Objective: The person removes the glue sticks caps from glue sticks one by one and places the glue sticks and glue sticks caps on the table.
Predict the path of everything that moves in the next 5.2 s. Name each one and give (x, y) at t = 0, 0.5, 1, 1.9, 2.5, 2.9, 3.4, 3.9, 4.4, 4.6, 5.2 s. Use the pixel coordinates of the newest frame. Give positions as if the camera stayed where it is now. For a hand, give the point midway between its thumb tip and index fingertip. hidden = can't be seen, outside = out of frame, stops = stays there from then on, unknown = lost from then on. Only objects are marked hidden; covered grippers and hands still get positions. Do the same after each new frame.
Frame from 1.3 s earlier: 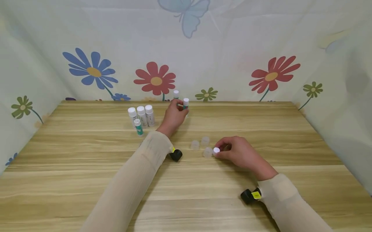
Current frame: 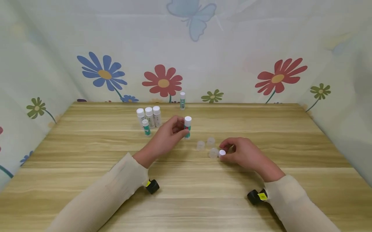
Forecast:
green glue stick: (188, 131) (187, 146) (192, 162) (189, 156) (173, 137) (145, 126) (137, 129) stops
white glue stick cap: (188, 121) (188, 135) (194, 151) (191, 143) (211, 128) (225, 130) (223, 143) stops
left hand: (191, 127) (191, 141) (197, 155) (193, 150) (176, 135) (150, 122) (142, 124) (142, 126) (143, 126) (142, 126) (150, 103)
right hand: (222, 152) (213, 148) (196, 151) (192, 143) (212, 128) (224, 131) (223, 143) stops

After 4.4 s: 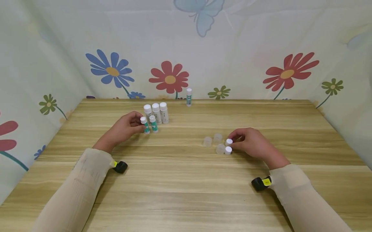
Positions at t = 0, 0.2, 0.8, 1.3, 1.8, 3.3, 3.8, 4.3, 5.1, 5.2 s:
green glue stick: (189, 100) (189, 100) (189, 100) (189, 100) (189, 97) (191, 98) (194, 111) (202, 140) (205, 152) (205, 151)
white glue stick cap: (189, 92) (189, 92) (189, 92) (189, 92) (189, 92) (191, 92) (194, 102) (204, 132) (210, 136) (211, 135)
left hand: (150, 123) (149, 123) (157, 100) (181, 92) (193, 94) (194, 97) (197, 107) (205, 136) (208, 147) (208, 147)
right hand: (230, 142) (230, 143) (231, 142) (231, 143) (230, 143) (230, 143) (227, 132) (210, 134) stops

